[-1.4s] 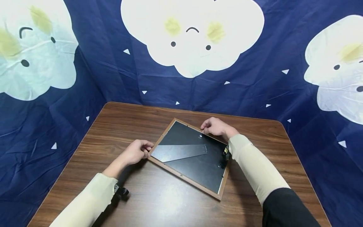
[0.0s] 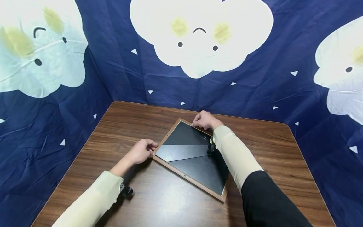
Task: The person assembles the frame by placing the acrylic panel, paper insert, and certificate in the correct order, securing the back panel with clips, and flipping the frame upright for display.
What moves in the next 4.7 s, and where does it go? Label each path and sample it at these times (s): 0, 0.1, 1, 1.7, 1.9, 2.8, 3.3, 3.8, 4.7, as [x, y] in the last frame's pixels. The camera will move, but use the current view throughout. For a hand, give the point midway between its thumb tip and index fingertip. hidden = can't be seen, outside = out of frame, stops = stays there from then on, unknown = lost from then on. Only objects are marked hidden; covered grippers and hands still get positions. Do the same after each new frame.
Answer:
right hand: [189, 126] [188, 126] [188, 127] [189, 127] [190, 127] [207, 136] [220, 141] [232, 146] [234, 149]

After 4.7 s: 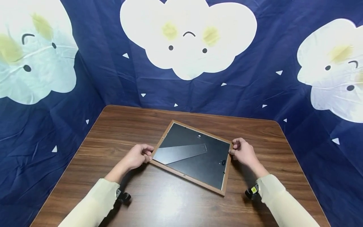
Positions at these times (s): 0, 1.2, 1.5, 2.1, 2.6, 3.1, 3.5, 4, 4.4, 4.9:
wooden picture frame with black backing: [192, 156] [197, 149] stops
left hand: [147, 156] [151, 162] stops
right hand: [227, 147] [227, 142] [225, 148] [220, 160] [216, 170] stops

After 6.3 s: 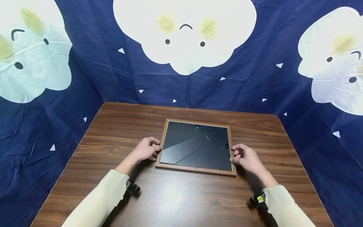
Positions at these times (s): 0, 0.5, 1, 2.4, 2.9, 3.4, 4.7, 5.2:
left hand: [155, 147] [157, 136] [159, 131] [161, 131] [161, 131] [160, 132] [158, 139] [158, 140]
right hand: [227, 155] [228, 154] [227, 154] [227, 153] [227, 154] [227, 154] [207, 142] [198, 140]

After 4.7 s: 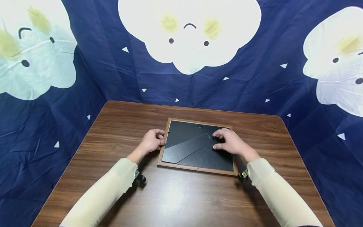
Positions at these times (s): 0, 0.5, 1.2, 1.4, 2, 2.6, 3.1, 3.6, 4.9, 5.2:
left hand: [160, 138] [160, 139] [160, 138] [160, 138] [160, 138] [161, 139] [160, 140] [161, 140] [166, 152] [170, 155]
right hand: [209, 142] [200, 140] [193, 143] [193, 143] [194, 142] [195, 143] [196, 142] [198, 140] [202, 138] [204, 136]

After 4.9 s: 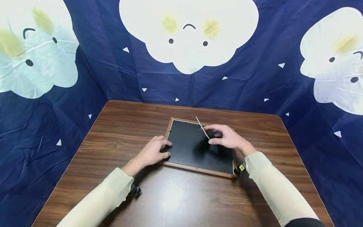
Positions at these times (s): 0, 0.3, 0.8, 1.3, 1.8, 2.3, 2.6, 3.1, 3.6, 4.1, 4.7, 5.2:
left hand: [166, 150] [170, 153] [174, 159] [174, 162] [175, 161] [175, 161] [175, 160] [175, 161] [171, 154] [167, 148] [159, 141] [159, 143]
right hand: [202, 136] [203, 134] [204, 134] [205, 134] [205, 134] [205, 134] [205, 134] [204, 134] [202, 135] [201, 136] [198, 138] [195, 140]

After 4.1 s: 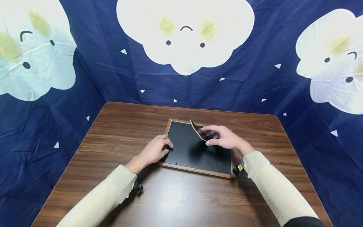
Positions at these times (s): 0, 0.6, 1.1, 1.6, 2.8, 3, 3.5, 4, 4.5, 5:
left hand: [165, 149] [158, 142] stops
right hand: [199, 137] [196, 139] [193, 141] [191, 143] [188, 146] [188, 146] [188, 146] [192, 144] [200, 142] [210, 138]

